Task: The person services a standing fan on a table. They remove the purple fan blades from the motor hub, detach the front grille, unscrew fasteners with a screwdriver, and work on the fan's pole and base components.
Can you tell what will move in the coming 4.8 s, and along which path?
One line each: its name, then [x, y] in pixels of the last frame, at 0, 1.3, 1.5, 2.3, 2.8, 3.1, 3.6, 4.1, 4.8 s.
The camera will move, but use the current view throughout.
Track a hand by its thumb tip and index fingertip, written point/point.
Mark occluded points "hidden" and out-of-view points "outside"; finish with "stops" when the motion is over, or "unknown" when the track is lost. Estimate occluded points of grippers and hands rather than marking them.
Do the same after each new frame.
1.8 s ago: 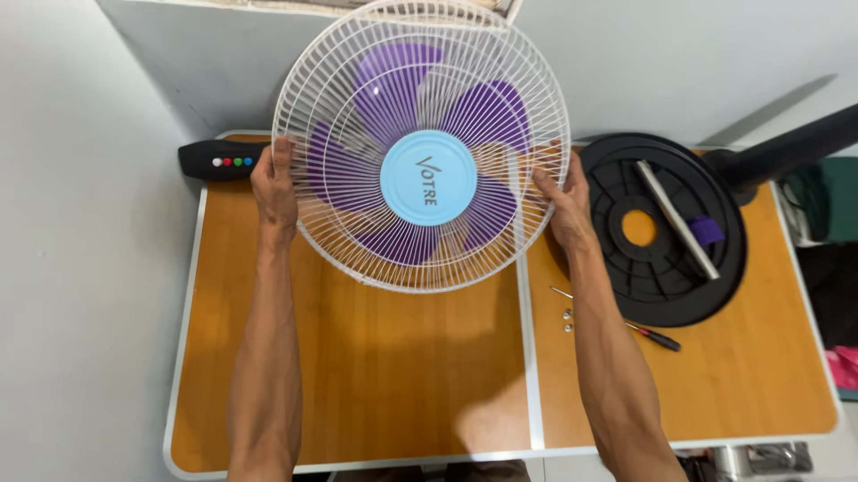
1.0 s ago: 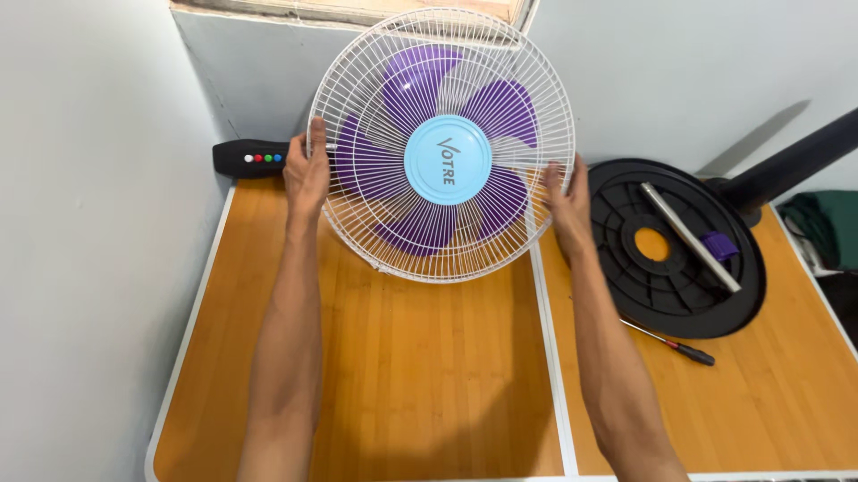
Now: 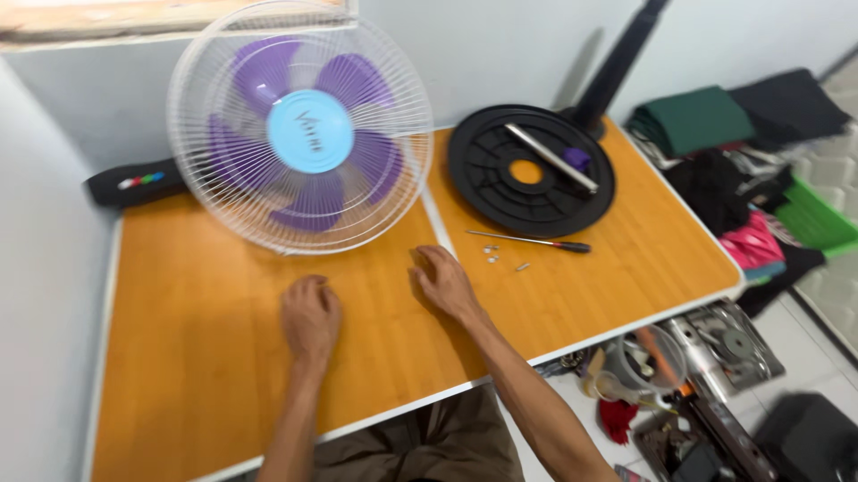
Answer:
black stand column: [614, 70] [620, 57] [623, 56] [537, 84] [460, 157] [426, 177] [208, 202] [193, 236] [233, 256]
chrome extension tube: [551, 157] [551, 157] [551, 157] [551, 157] [547, 153] [543, 150] [447, 190] [372, 258] [261, 283]
left hand: [327, 287]/[323, 280] [610, 90]/[596, 63] [611, 95]/[598, 64] [538, 136]/[508, 93] [471, 205]/[441, 165] [446, 224]/[414, 177] [273, 223]/[262, 197] [142, 239]/[213, 212] [172, 264]/[222, 218]
right hand: [420, 265]/[423, 248] [587, 96]/[626, 78] [590, 95]/[626, 79] [548, 166]/[552, 142] [537, 153]/[541, 128] [537, 149]/[537, 129] [454, 205]/[448, 184] [376, 275]/[367, 256] [293, 291]/[262, 279]

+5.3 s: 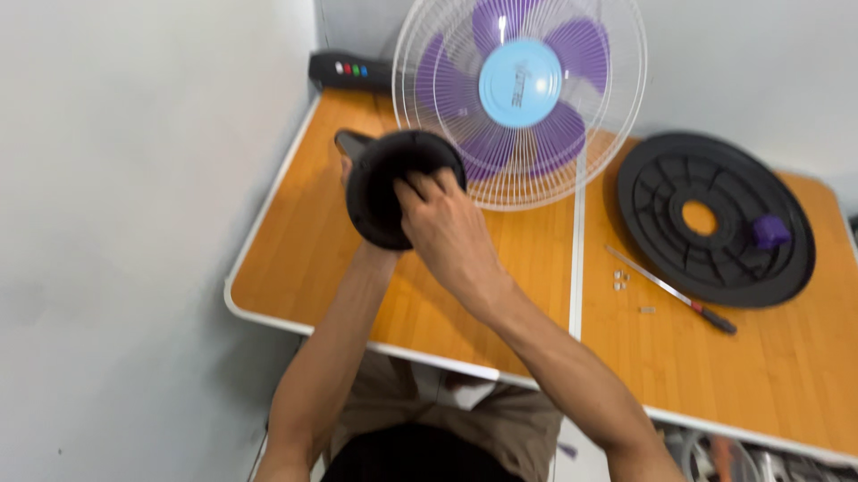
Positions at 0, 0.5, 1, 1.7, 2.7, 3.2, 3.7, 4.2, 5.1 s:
black stand column: [389, 185] [385, 183] [395, 177] [440, 201] [440, 205] [438, 218] [437, 234] stops
chrome extension tube: hidden hidden hidden hidden [370, 24] [445, 81] [459, 124] [408, 133] [408, 133]
purple locking collar: [768, 232] [768, 232] [768, 232] [768, 232] [768, 232] [768, 232] [768, 232] [768, 232] [742, 225]
left hand: [338, 158]/[392, 139] [332, 163]/[394, 147] [370, 184]/[417, 179] [415, 72]/[416, 61] outside [444, 69]/[472, 33] [468, 142]/[487, 96] [621, 264]/[622, 254] [720, 218]/[715, 213]
right hand: [407, 215]/[400, 187] [398, 216]/[393, 184] [445, 245]/[448, 243] [449, 295]/[458, 267] [466, 295]/[461, 281] [476, 224]/[483, 190] [440, 236]/[463, 188] [621, 245]/[621, 238] [725, 230]/[761, 216]

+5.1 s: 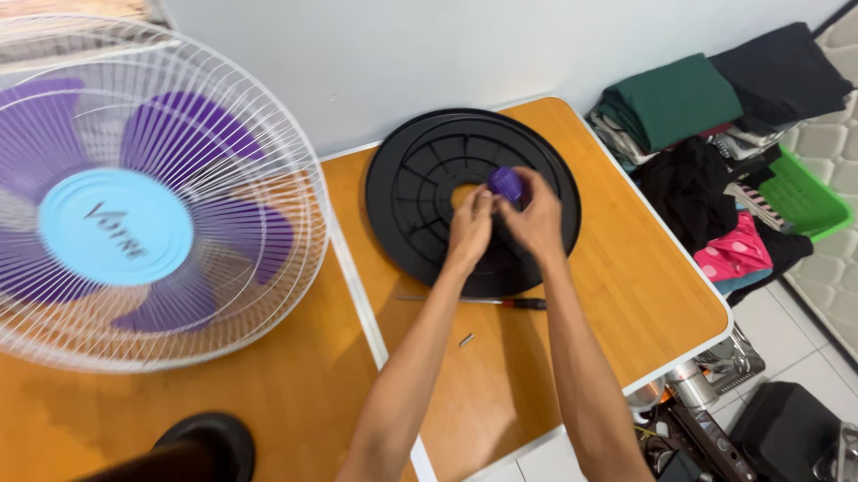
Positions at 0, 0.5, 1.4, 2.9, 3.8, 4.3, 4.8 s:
black stand column: [174, 458] [174, 458] [174, 458] [174, 458] [174, 458] [170, 476] [217, 432]
chrome extension tube: outside outside [26, 361] outside outside outside outside
purple locking collar: [507, 186] [305, 343] outside outside outside outside [84, 380]
left hand: [488, 188]/[485, 180] [342, 321]/[313, 285] outside outside outside outside outside
right hand: [498, 198]/[516, 169] [335, 328]/[331, 277] outside outside/[20, 383] [100, 427]/[62, 338] outside/[95, 410] [102, 469]/[120, 389]

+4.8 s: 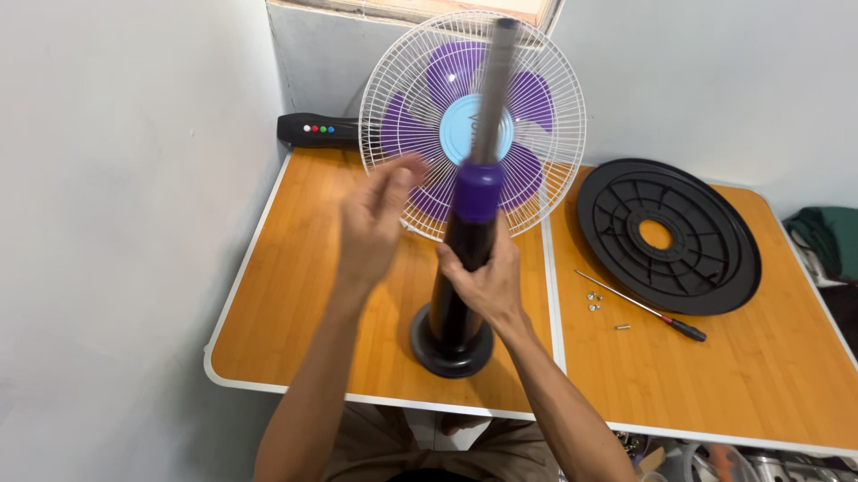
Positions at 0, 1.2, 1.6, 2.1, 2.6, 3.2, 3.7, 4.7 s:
black stand column: [463, 281] [472, 308] [463, 307] [432, 306] [421, 288] [418, 273] stops
chrome extension tube: [493, 94] [447, 101] [469, 100] [474, 174] [439, 155] stops
purple locking collar: [477, 191] [459, 189] [467, 194] [456, 236] [429, 222] stops
left hand: [412, 172]/[421, 154] [501, 194]/[474, 180] [509, 212]/[493, 176] [488, 246]/[467, 216] [465, 227]/[444, 200] [520, 314]/[517, 307] [573, 261]/[578, 253] [398, 157]/[401, 113]
right hand: [441, 248]/[466, 213] [437, 256]/[467, 208] [441, 263]/[458, 222] [426, 289]/[438, 240] [485, 245]/[470, 255] [505, 293]/[500, 280] [607, 295]/[618, 281] [470, 270]/[469, 247]

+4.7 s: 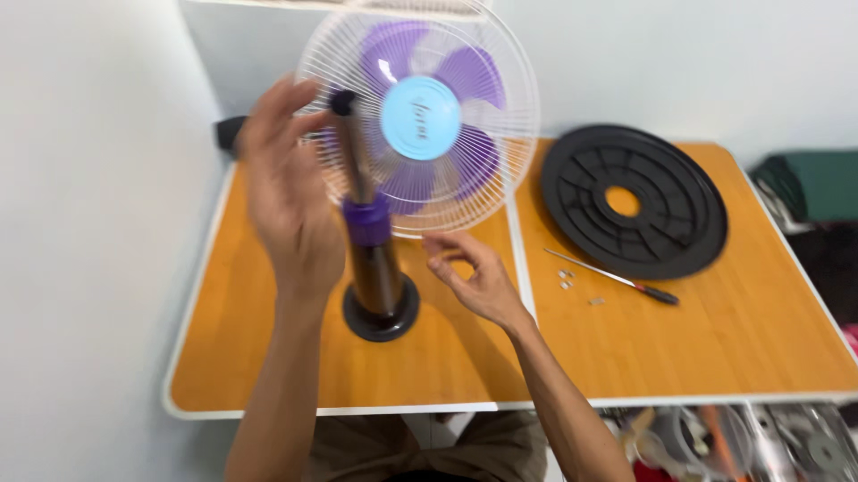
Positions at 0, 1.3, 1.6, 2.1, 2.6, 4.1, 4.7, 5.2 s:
black stand column: [375, 274] [372, 278] [376, 288] [394, 257] [392, 293] [403, 304] [396, 293] [388, 291]
chrome extension tube: [353, 147] [348, 141] [378, 139] [386, 105] [394, 136] [401, 191] [405, 182] [391, 191]
purple locking collar: [366, 220] [380, 220] [361, 211] [379, 194] [381, 218] [390, 230] [396, 214] [388, 217]
left hand: [308, 161]/[308, 111] [377, 127]/[386, 133] [407, 236]/[405, 190] [417, 224]/[356, 174] [419, 224]/[368, 134] [440, 229]/[389, 184] [441, 222]/[422, 188] [427, 236]/[424, 216]
right hand: [430, 263]/[427, 238] [345, 245]/[355, 208] [354, 269]/[354, 228] [370, 222]/[378, 194] [366, 255]/[379, 236] [377, 257]/[389, 227] [372, 265]/[390, 217] [365, 261]/[383, 213]

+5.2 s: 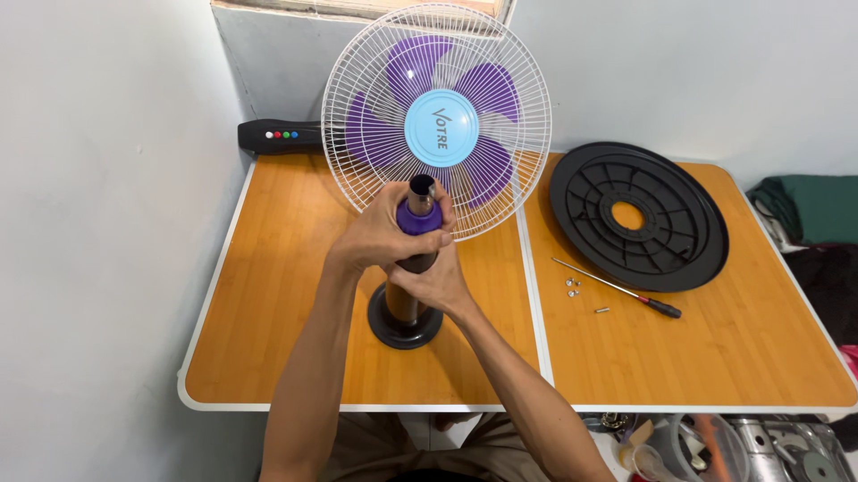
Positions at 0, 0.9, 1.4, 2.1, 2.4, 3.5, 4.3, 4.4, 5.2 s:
chrome extension tube: [421, 194] [405, 212] stops
purple locking collar: [418, 218] [411, 237] stops
screwdriver with red and black handle: [627, 292] [627, 292] [627, 292] [627, 292] [627, 292] [627, 292] [623, 302] [626, 304] [624, 311]
bunch of short silver screws: [572, 287] [572, 287] [572, 287] [573, 295] [613, 253] [625, 252] stops
long silver bolt: [601, 311] [601, 311] [601, 311] [601, 311] [601, 311] [630, 292] hidden hidden [600, 233]
left hand: [450, 239]/[447, 220] [559, 236]/[548, 229] [558, 291]/[566, 278] [565, 297]/[568, 292] [602, 255]/[606, 252] [588, 255]/[586, 250] [612, 309]/[611, 301] [610, 302]/[608, 297] [575, 230]/[569, 227]
right hand: [385, 263]/[402, 218] [675, 258]/[694, 257] [581, 304]/[585, 288] [574, 302]/[575, 292] [611, 263]/[614, 253] [637, 292]/[635, 289] [624, 294]/[624, 284] [625, 294]/[623, 284] [611, 310]/[608, 302]

